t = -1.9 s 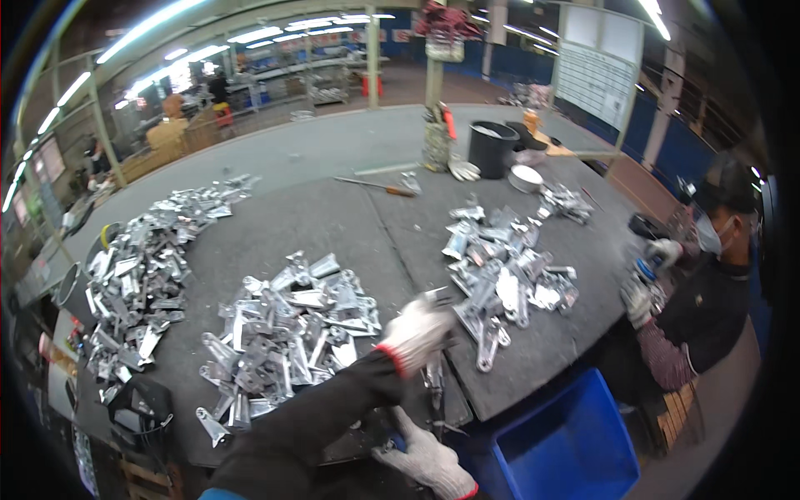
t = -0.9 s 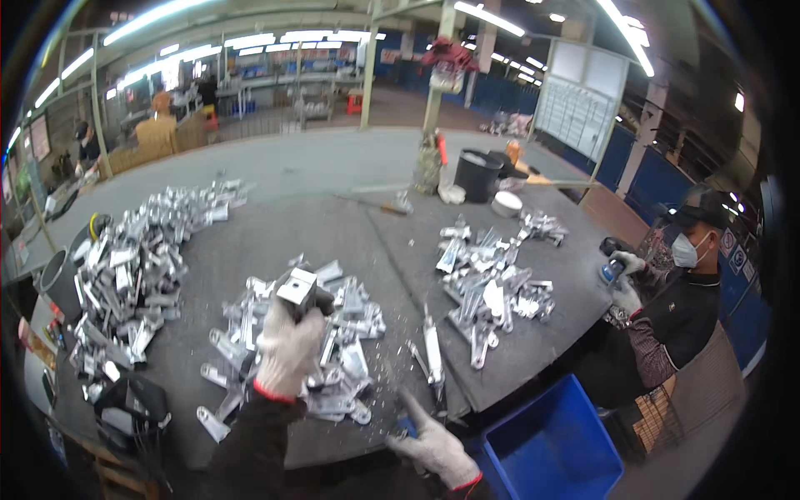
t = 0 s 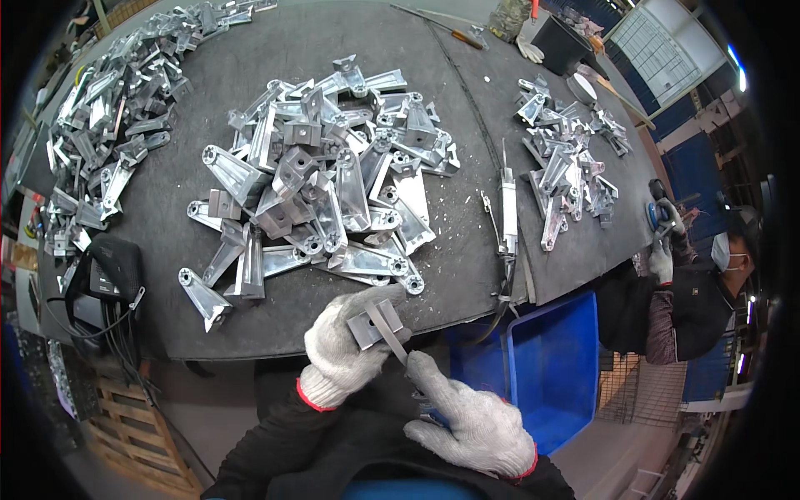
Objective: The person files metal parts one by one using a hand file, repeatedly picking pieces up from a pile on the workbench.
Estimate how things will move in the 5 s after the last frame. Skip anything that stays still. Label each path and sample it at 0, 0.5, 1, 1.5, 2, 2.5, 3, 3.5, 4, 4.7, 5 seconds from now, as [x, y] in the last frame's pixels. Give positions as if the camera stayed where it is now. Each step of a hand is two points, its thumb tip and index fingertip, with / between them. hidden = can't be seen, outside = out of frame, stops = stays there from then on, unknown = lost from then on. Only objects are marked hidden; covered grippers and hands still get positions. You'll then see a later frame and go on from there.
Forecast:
flat metal file with blue handle: [405, 359] [402, 363] [403, 385] [412, 363] [441, 344] [420, 376] [409, 383] [413, 380] [411, 377] [443, 346] [443, 275]
cast aluminum bracket: [374, 325] [373, 329] [377, 329] [381, 326] [392, 317] [371, 325] [363, 324] [362, 323] [364, 322] [381, 305] [422, 339]
left hand: [404, 338]/[389, 294] [400, 338]/[383, 297] [404, 341]/[388, 299] [406, 342]/[389, 297] [407, 330]/[390, 288] [401, 339]/[378, 296] [400, 332]/[373, 293] [404, 332]/[377, 292] [401, 333]/[375, 292] [402, 321]/[379, 283] [453, 332]/[458, 281]
right hand: [407, 434]/[418, 356] [404, 433]/[410, 362] [414, 456]/[408, 374] [412, 438]/[421, 367] [443, 412]/[434, 357] [416, 444]/[425, 377] [409, 446]/[412, 387] [416, 458]/[413, 384] [411, 443]/[410, 389] [446, 402]/[433, 354] [428, 352]/[446, 285]

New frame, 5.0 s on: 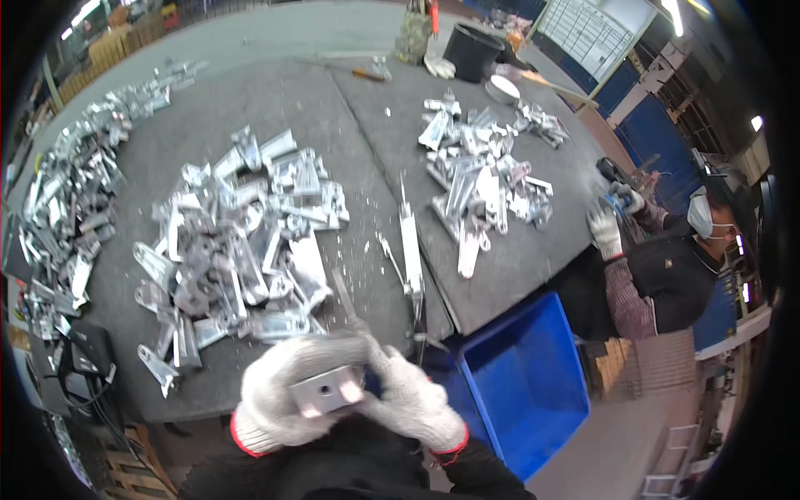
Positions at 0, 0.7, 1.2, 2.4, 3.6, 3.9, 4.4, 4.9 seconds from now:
flat metal file with blue handle: [356, 325] [349, 300] [362, 311] [333, 410] [333, 415] [341, 405] [345, 415] [339, 427]
cast aluminum bracket: [305, 181] [306, 212] [308, 239] [306, 384] [311, 383] [310, 379] [307, 377] [294, 377]
left hand: [360, 381]/[354, 334] [366, 186]/[370, 157] [322, 260]/[310, 221] [324, 395]/[306, 357] [323, 390]/[302, 354] [328, 392]/[306, 353] [325, 387]/[300, 350] [322, 385]/[293, 347]
right hand: [354, 398]/[360, 334] [350, 365]/[357, 296] [359, 372]/[366, 300] [352, 477]/[342, 408] [339, 479]/[343, 411] [352, 462]/[340, 409] [355, 476]/[356, 413] [345, 486]/[346, 430]

